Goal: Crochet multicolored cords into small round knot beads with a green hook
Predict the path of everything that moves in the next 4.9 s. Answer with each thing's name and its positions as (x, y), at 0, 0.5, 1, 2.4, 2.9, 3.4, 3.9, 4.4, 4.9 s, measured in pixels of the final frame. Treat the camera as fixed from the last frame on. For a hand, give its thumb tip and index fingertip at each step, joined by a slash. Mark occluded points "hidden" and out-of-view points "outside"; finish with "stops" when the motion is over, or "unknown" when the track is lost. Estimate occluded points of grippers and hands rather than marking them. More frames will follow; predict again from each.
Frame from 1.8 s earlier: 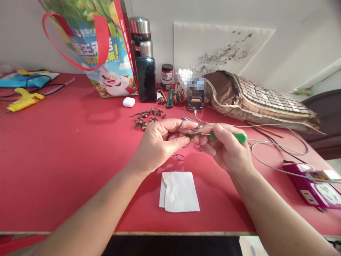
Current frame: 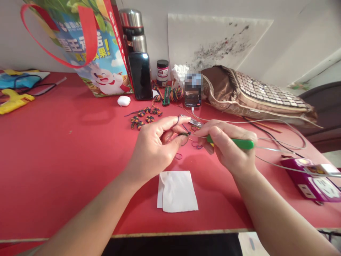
green-handled crochet hook: (229, 142) (219, 142) (202, 153) (220, 131) (219, 129) (218, 141) (215, 143) (214, 138) (211, 137)
multicolored cord with partly crocheted knot bead: (185, 134) (181, 128) (178, 127) (183, 137) (182, 133) (177, 126) (174, 128) (177, 127) (183, 128)
left hand: (191, 136)/(193, 121) (190, 131)/(182, 115) (188, 129)/(179, 114) (184, 139)/(196, 118) (187, 136)/(194, 115) (178, 125)/(181, 109) (176, 129)/(179, 111) (181, 127)/(182, 109) (191, 129)/(185, 104)
right hand: (209, 128)/(195, 138) (200, 137)/(196, 133) (188, 142)/(175, 134) (208, 129)/(207, 131) (207, 122)/(212, 135) (201, 138)/(197, 138) (197, 141)/(192, 139) (201, 136)/(197, 130) (204, 129)/(196, 124)

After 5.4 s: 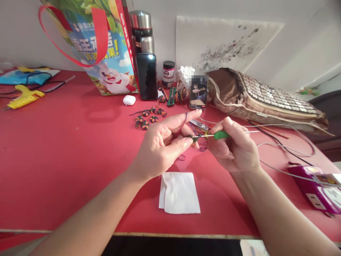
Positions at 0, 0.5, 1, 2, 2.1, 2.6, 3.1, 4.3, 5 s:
green-handled crochet hook: (226, 134) (232, 134) (232, 142) (220, 150) (221, 149) (229, 144) (234, 138) (222, 136) (214, 142)
multicolored cord with partly crocheted knot bead: (193, 139) (190, 139) (186, 132) (184, 130) (184, 131) (184, 133) (188, 135) (189, 126) (188, 128)
left hand: (199, 140)/(204, 113) (195, 141)/(205, 113) (192, 135)/(195, 111) (186, 133)/(192, 105) (186, 133)/(192, 106) (187, 138)/(196, 109) (190, 136)/(199, 108) (194, 126)/(192, 105) (199, 132)/(187, 100)
right hand: (223, 116)/(211, 133) (223, 117)/(214, 133) (221, 126)/(209, 133) (204, 142)/(194, 140) (204, 141)/(195, 141) (212, 134)/(206, 140) (219, 127)/(215, 134) (215, 124)/(204, 125) (206, 135)/(195, 129)

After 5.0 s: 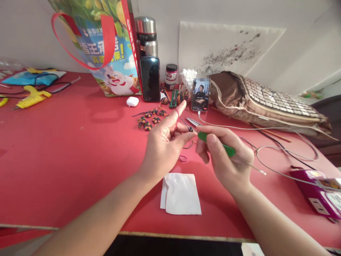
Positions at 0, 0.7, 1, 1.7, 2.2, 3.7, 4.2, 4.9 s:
green-handled crochet hook: (216, 144) (216, 141) (215, 140) (215, 139) (217, 139) (221, 139) (233, 140) (238, 141)
multicolored cord with partly crocheted knot bead: (190, 129) (191, 131) (192, 130) (188, 129) (185, 127) (184, 128) (188, 136) (192, 148)
left hand: (201, 133)/(189, 102) (202, 136)/(188, 103) (201, 134)/(189, 103) (197, 133)/(189, 103) (194, 132)/(188, 105) (194, 137)/(190, 106) (196, 141)/(197, 112) (198, 153)/(207, 126)
right hand: (208, 137)/(197, 130) (212, 136)/(201, 128) (212, 132)/(200, 127) (212, 132)/(200, 129) (213, 130)/(201, 128) (217, 128)/(204, 128) (226, 128)/(212, 132) (229, 129)/(218, 138)

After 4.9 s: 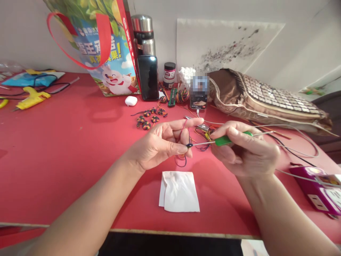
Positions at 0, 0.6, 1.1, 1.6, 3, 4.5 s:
green-handled crochet hook: (233, 138) (218, 139) (212, 142) (216, 139) (231, 137) (213, 154)
multicolored cord with partly crocheted knot bead: (189, 146) (188, 130) (190, 130) (195, 149) (191, 148) (183, 129)
left hand: (194, 151)/(204, 124) (200, 135)/(186, 98) (199, 135)/(187, 107) (204, 153)/(211, 123) (196, 154)/(200, 120) (189, 129)/(184, 99)
right hand: (225, 127)/(214, 136) (208, 130)/(199, 129) (204, 135)/(195, 126) (213, 117)/(201, 145) (233, 111)/(213, 142) (196, 144)/(186, 138)

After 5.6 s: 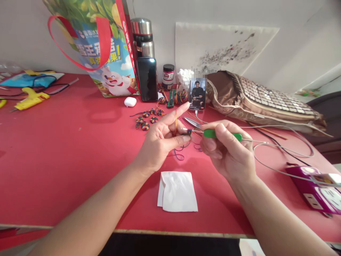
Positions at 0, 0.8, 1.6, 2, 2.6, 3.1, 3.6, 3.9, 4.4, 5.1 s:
green-handled crochet hook: (223, 136) (215, 135) (209, 137) (206, 145) (212, 140) (215, 139) (223, 140) (229, 140) (228, 138) (214, 136)
multicolored cord with partly crocheted knot bead: (188, 132) (185, 126) (183, 128) (187, 129) (182, 126) (181, 126) (182, 129) (183, 134) (185, 136) (186, 127)
left hand: (195, 136)/(191, 104) (192, 127)/(181, 99) (188, 127)/(175, 99) (194, 129)/(175, 103) (186, 127)/(176, 102) (187, 128)/(179, 99) (190, 131)/(185, 100) (190, 135)/(192, 108) (191, 137)/(193, 112) (193, 130)/(180, 98)
right hand: (214, 124)/(203, 131) (209, 123)/(198, 126) (204, 126)/(193, 125) (198, 137)/(191, 127) (208, 128)/(194, 126) (210, 126)/(197, 126) (216, 126)/(203, 130) (222, 126)/(209, 133) (219, 123)/(207, 133) (210, 121)/(199, 121)

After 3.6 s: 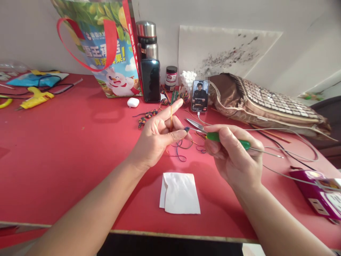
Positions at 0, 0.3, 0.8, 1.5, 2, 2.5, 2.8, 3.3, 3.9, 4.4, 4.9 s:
green-handled crochet hook: (228, 141) (234, 141) (233, 139) (219, 137) (218, 136) (218, 135) (216, 136) (212, 142) (222, 137) (232, 138) (233, 137)
multicolored cord with partly crocheted knot bead: (186, 129) (188, 135) (190, 137) (189, 127) (190, 128) (188, 125) (186, 126) (192, 130) (195, 141) (194, 148) (191, 145)
left hand: (195, 132)/(189, 101) (195, 136)/(197, 109) (196, 138)/(197, 113) (198, 131)/(184, 99) (196, 131)/(185, 97) (196, 129)/(185, 99) (192, 126)/(180, 98) (198, 132)/(182, 104) (199, 143)/(201, 111) (198, 150)/(200, 115) (194, 148)/(195, 114)
right hand: (221, 127)/(207, 131) (227, 127)/(213, 134) (224, 124)/(212, 134) (215, 122)/(203, 122) (214, 123)/(202, 122) (213, 122)/(202, 121) (210, 125)/(199, 123) (202, 135)/(197, 125) (222, 115)/(207, 135) (229, 114)/(217, 142) (224, 116)/(213, 136)

